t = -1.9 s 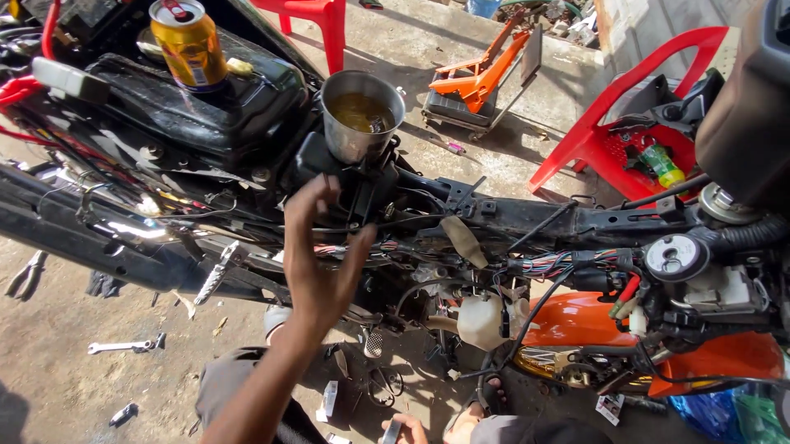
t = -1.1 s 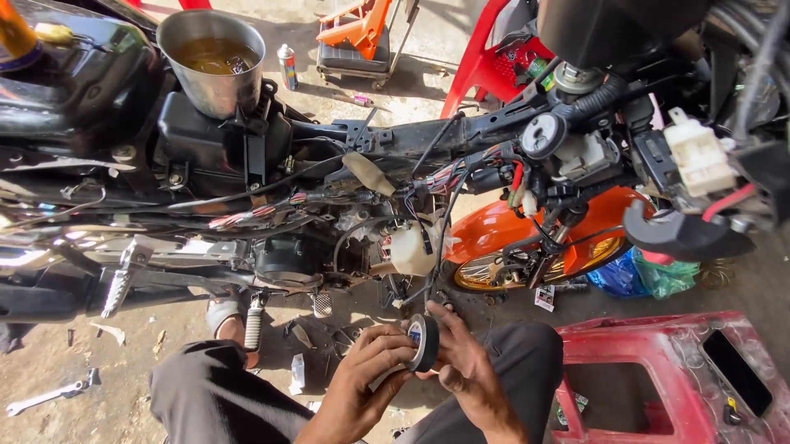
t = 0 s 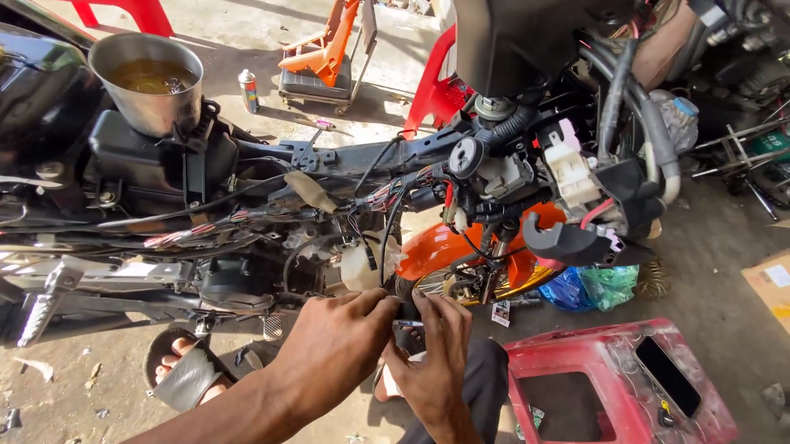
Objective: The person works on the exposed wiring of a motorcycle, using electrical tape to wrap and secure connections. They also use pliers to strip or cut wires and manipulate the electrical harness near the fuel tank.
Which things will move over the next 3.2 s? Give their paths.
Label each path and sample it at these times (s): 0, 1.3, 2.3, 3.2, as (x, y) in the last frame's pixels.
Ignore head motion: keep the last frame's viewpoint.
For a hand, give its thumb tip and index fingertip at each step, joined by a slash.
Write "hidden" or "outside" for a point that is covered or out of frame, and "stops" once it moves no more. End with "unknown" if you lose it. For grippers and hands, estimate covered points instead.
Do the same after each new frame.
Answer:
black electrical tape roll: (409, 331) (379, 272) (365, 291) (355, 307)
left hand: (383, 320)/(387, 321) (376, 292)/(386, 284) (374, 323)/(377, 302) (362, 326)/(363, 331)
right hand: (390, 326)/(417, 295) (381, 308)/(399, 295) (399, 308)/(395, 300) (398, 313)/(393, 317)

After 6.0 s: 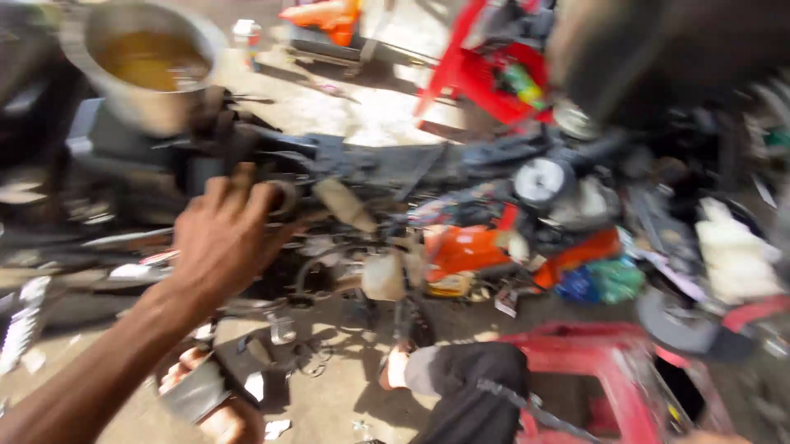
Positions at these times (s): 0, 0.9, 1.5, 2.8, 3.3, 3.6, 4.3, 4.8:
strip of black tape: (525, 405) (529, 329) (514, 246) (535, 240) (533, 239) (532, 243) (532, 241) (529, 236)
wire with small white connector: (518, 250) (518, 250) (521, 256) (555, 236) (547, 253) (544, 256) (553, 252) (557, 245)
left hand: (294, 230)/(269, 199) (533, 343)/(534, 318) (523, 252)/(529, 247) (538, 238)/(544, 242) (543, 243)/(547, 242) (536, 246)/(537, 242) (537, 242)/(539, 247) (533, 241)/(536, 253)
right hand: outside/(717, 442) (533, 320)/(526, 318) (511, 281)/(531, 254) (568, 236)/(551, 228) (547, 264)/(564, 252) (542, 261)/(556, 244) (552, 259)/(553, 241) (545, 238)/(547, 231)

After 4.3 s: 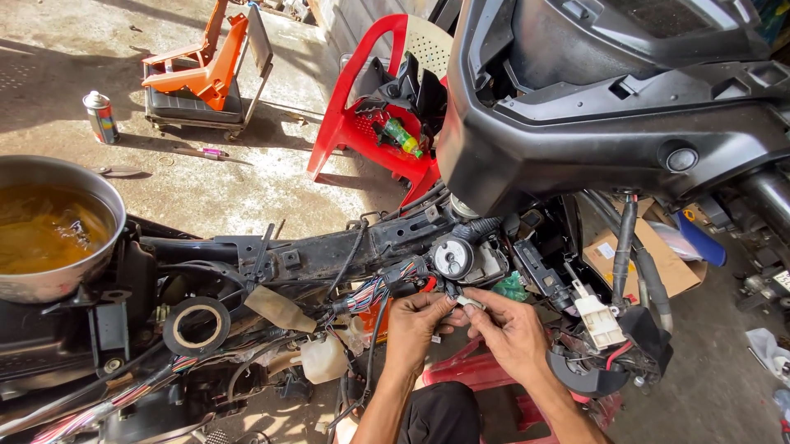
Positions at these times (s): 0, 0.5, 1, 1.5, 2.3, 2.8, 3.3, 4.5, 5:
strip of black tape: (449, 297) (447, 297) (443, 300) (444, 303) (445, 308) (460, 312) (450, 314) (442, 328) (435, 325)
wire with small white connector: (467, 301) (471, 301) (460, 297) (457, 297) (453, 298) (459, 300) (457, 314) (463, 309) (461, 308)
left hand: (454, 298)/(455, 300) (451, 301)/(456, 310) (440, 304)/(440, 326) (473, 280)/(455, 314) (440, 324)/(446, 306) (465, 319)/(469, 321) (462, 332)/(471, 319) (435, 358)/(436, 346) (426, 352)/(435, 350)
right hand: (469, 311)/(465, 291) (461, 299)/(460, 290) (465, 311)/(459, 295) (459, 311)/(457, 303) (458, 299)/(456, 298) (464, 297)/(478, 334) (456, 300)/(488, 359) (469, 308)/(470, 340) (457, 317)/(455, 305)

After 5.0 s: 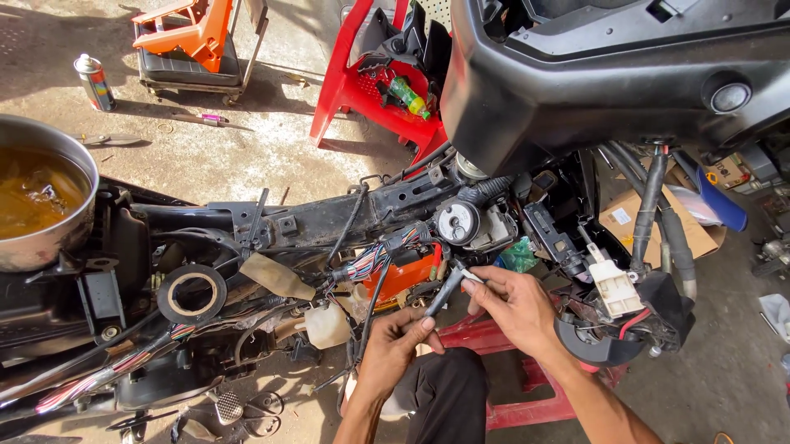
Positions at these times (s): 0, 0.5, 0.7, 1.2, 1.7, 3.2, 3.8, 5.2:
strip of black tape: (443, 294) (450, 282) (451, 281) (453, 278) (454, 275) hidden (455, 270) (447, 269)
white plastic fuse box: (614, 289) (614, 289) (614, 289) (645, 300) (620, 305) stops
left hand: (434, 320)/(442, 318) (453, 302)/(437, 314) (487, 254)/(478, 264) (625, 315)/(644, 253) (448, 285)/(457, 271) (491, 252)/(489, 251) (444, 288)/(450, 267) (451, 276)/(440, 265)
right hand: (466, 285)/(464, 273) (462, 292)/(465, 272) (472, 294)/(476, 295) (470, 301)/(480, 313) (474, 272)/(490, 289) (468, 295)/(472, 305) (474, 265)/(464, 265) (467, 272)/(455, 266)

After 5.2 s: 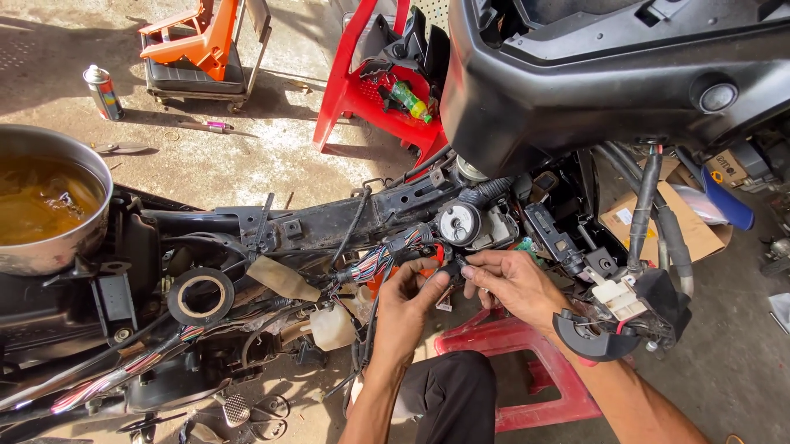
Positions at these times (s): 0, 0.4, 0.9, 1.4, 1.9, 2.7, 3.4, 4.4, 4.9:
wire with small white connector: (467, 264) (466, 266) (475, 266) (477, 268) (480, 272) (478, 270) (486, 278) (499, 275) (486, 262)
left hand: (455, 275)/(443, 265) (438, 274)/(430, 298) (442, 278)/(437, 283) (450, 294)/(458, 297) (442, 268)/(442, 249) (469, 265)/(470, 253) (430, 276)/(443, 280) (466, 273)/(455, 282) (440, 270)/(457, 287)
right hand: (470, 272)/(458, 266) (466, 270)/(463, 273) (467, 273)/(467, 265) (472, 274)/(468, 264) (480, 271)/(467, 261) (476, 280)/(472, 268) (474, 273)/(468, 253) (471, 262)/(467, 276) (472, 267)/(465, 272)

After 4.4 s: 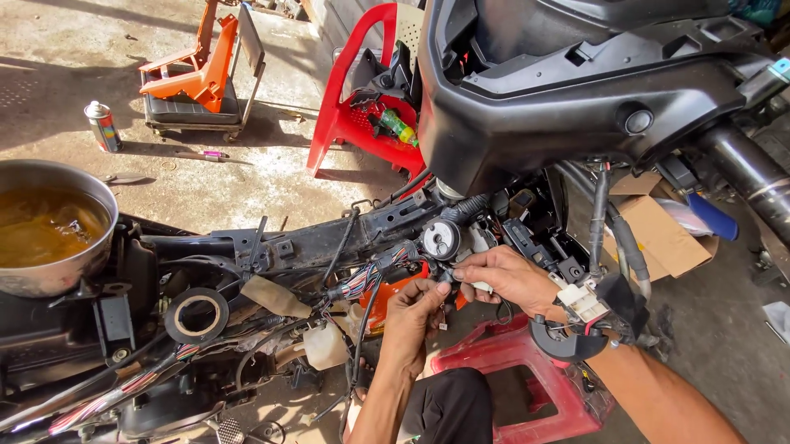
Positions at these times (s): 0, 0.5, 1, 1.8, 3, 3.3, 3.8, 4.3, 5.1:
wire with small white connector: (480, 285) (468, 274) (475, 282) hidden (472, 290) (470, 291) (467, 292) (471, 288) (464, 303)
left hand: (449, 285)/(439, 293) (425, 283)/(442, 298) (421, 293)/(417, 299) (477, 263)/(448, 278) (432, 300)/(433, 317) (465, 279)/(450, 292) (424, 280)/(432, 280) (456, 297)/(462, 307) (470, 268)/(444, 299)
right hand: (454, 274)/(450, 287) (454, 278)/(449, 284) (454, 280)/(456, 277) (451, 301)/(463, 307) (455, 286)/(456, 274) (457, 296)/(460, 293) (453, 287)/(449, 270) (464, 291)/(456, 288) (458, 300)/(462, 298)

